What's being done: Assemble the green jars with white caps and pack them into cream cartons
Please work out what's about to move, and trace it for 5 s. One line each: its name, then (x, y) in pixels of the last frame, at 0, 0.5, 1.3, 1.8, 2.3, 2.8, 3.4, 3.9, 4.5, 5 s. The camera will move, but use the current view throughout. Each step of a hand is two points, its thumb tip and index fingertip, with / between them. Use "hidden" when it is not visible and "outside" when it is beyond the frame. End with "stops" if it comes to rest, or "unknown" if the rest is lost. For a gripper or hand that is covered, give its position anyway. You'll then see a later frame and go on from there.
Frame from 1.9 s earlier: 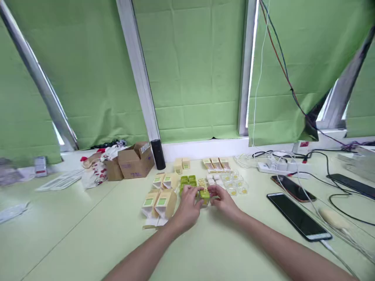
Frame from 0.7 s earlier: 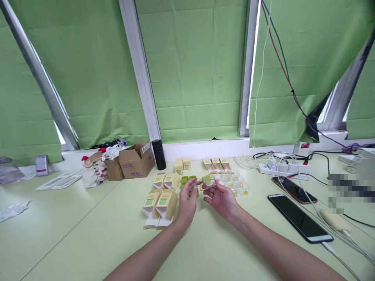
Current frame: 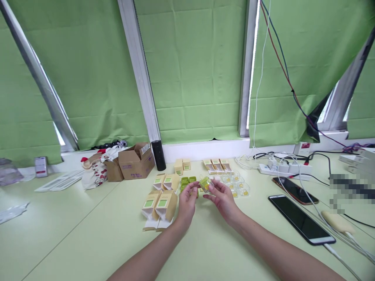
green jar shell: (204, 184) (203, 187) (203, 187) (201, 189) (200, 190) (199, 189) (189, 184) (191, 186) stops
clear plastic cover: (206, 183) (205, 187) (206, 186) (205, 188) (206, 190) (206, 189) (203, 186) (239, 188) (247, 198) (247, 199)
left hand: (198, 186)/(199, 183) (199, 187)/(199, 183) (198, 187)/(198, 183) (199, 187)/(200, 185) (198, 187)/(198, 189) (196, 185)/(196, 186) (188, 181)/(187, 187) (190, 183)/(188, 188) (191, 183)/(190, 187) (192, 185)/(190, 189)
right hand: (209, 186)/(208, 182) (203, 194)/(210, 182) (205, 194)/(209, 182) (203, 195)/(206, 183) (203, 199)/(203, 185) (204, 196)/(204, 183) (208, 193)/(205, 193) (246, 191)/(245, 195) (259, 202)/(254, 205) (243, 189)/(237, 186)

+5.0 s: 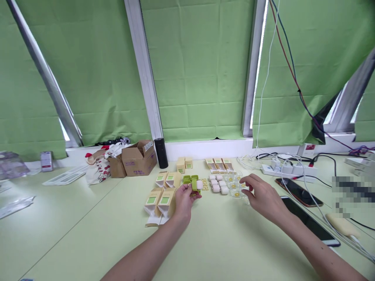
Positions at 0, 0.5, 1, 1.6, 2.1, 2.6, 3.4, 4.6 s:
green jar shell: (195, 185) (196, 188) (201, 190) (207, 188) (207, 189) (207, 191) (205, 192) hidden
white rounded cap insert: (200, 184) (201, 186) (207, 189) (212, 187) (212, 188) (211, 192) (210, 191) (208, 190)
left hand: (195, 183)/(193, 187) (196, 186)/(193, 189) (199, 186)/(199, 191) (198, 185)/(197, 189) (200, 186)/(198, 189) (207, 190)/(205, 187) stops
right hand: (246, 189)/(240, 185) (210, 191)/(200, 181) (209, 192)/(204, 185) (212, 188)/(212, 186) (211, 189)/(213, 186) (208, 199)/(212, 187) (211, 195)/(206, 185) (210, 194)/(205, 187)

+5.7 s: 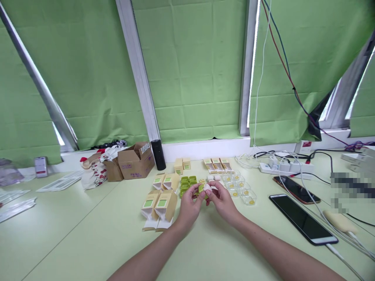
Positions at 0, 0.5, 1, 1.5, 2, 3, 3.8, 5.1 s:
green jar shell: (202, 190) (195, 186) stops
white rounded cap insert: (207, 189) (216, 180) (214, 180) (216, 181) (220, 178) (223, 194) (222, 197) (223, 198)
left hand: (206, 191)/(202, 185) (195, 185)/(193, 180) stops
right hand: (206, 190)/(206, 189) (220, 177)/(216, 180) (217, 179)/(214, 179) (214, 184)/(214, 178) (218, 182)/(220, 174) (230, 194)/(227, 198) (228, 199)/(224, 197) (228, 199)/(225, 197)

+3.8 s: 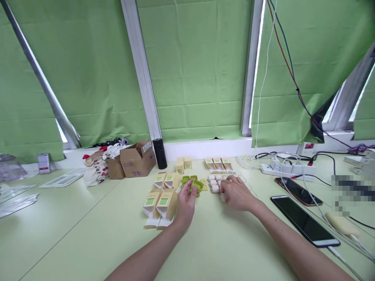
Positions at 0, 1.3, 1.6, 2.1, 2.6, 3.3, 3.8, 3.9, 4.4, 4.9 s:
green jar shell: (197, 185) (198, 185) (198, 185) (218, 190) (215, 188) (201, 184) stops
left hand: (197, 185)/(194, 179) (197, 185)/(194, 179) (197, 185)/(195, 179) (220, 195)/(221, 187) (215, 188)/(216, 184) (201, 185)/(200, 180) (200, 188)/(199, 181) stops
right hand: (229, 199)/(225, 196) (230, 199)/(226, 197) (230, 200)/(226, 197) (228, 198)/(226, 196) (229, 199)/(226, 197) (232, 196)/(226, 194) (232, 195)/(226, 188) (233, 195)/(226, 188) (216, 193)/(213, 195) (210, 200)/(205, 187)

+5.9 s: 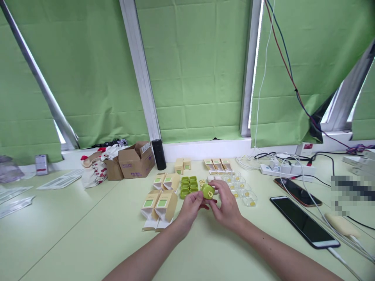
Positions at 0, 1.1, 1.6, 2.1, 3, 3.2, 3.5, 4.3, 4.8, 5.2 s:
small gold ring clasp: (210, 194) (204, 193) (203, 194) (201, 196) (201, 194) hidden hidden hidden hidden hidden
left hand: (203, 192)/(212, 201) (205, 196)/(205, 192) (203, 195)/(204, 193) (201, 196)/(202, 197) (203, 196)/(202, 191) (205, 196)/(202, 186) (205, 197)/(203, 186) (206, 199)/(203, 186) (206, 202)/(207, 190) (207, 203)/(209, 191)
right hand: (212, 199)/(209, 186) (209, 201)/(208, 189) (209, 202)/(207, 189) (209, 205)/(206, 192) (208, 202)/(203, 188) (209, 205)/(199, 191) (208, 201)/(203, 185) (211, 199)/(206, 191) (213, 197)/(205, 195) (213, 196)/(207, 198)

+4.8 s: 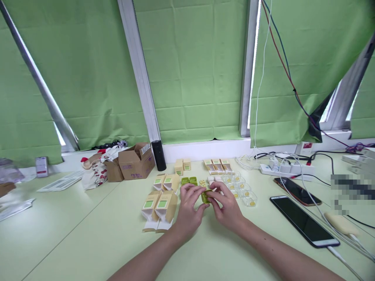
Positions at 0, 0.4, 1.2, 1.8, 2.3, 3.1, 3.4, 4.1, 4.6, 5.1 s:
green jar shell: (206, 197) (207, 199) (206, 197) (205, 195) (200, 193) (189, 186) (189, 187) (191, 184) (191, 184) (194, 190)
left hand: (206, 202)/(207, 191) (207, 203)/(209, 191) (205, 201)/(207, 189) (204, 200)/(206, 188) (199, 196)/(201, 186) (191, 187)/(187, 180) (191, 187)/(188, 182) (188, 182)/(190, 188) (187, 183)/(189, 189) (195, 186)/(192, 195)
right hand: (212, 197)/(204, 195) (213, 196)/(207, 199) (214, 195)/(209, 200) (213, 195)/(209, 199) (212, 196)/(208, 200) (212, 194)/(208, 198) (210, 193)/(208, 197) (203, 218)/(203, 220) (205, 223)/(201, 224) (205, 224)/(203, 226)

